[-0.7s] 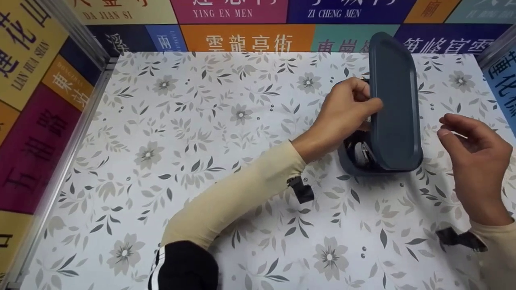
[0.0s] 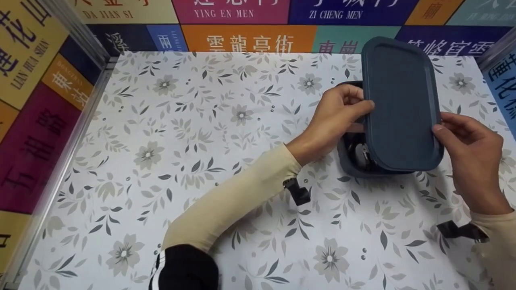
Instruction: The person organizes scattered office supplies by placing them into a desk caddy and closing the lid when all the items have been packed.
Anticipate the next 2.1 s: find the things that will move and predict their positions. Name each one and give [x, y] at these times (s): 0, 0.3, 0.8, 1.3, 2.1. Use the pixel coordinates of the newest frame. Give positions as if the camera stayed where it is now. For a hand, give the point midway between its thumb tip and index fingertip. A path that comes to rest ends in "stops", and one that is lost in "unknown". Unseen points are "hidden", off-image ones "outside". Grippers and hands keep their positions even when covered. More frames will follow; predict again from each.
dark blue plastic lid: [401, 105] [400, 109] [392, 117] [381, 122] [376, 127]
left hand: [375, 101] [366, 107] [353, 117] [347, 121] [346, 119]
right hand: [439, 119] [441, 118] [438, 120] [425, 123] [419, 125]

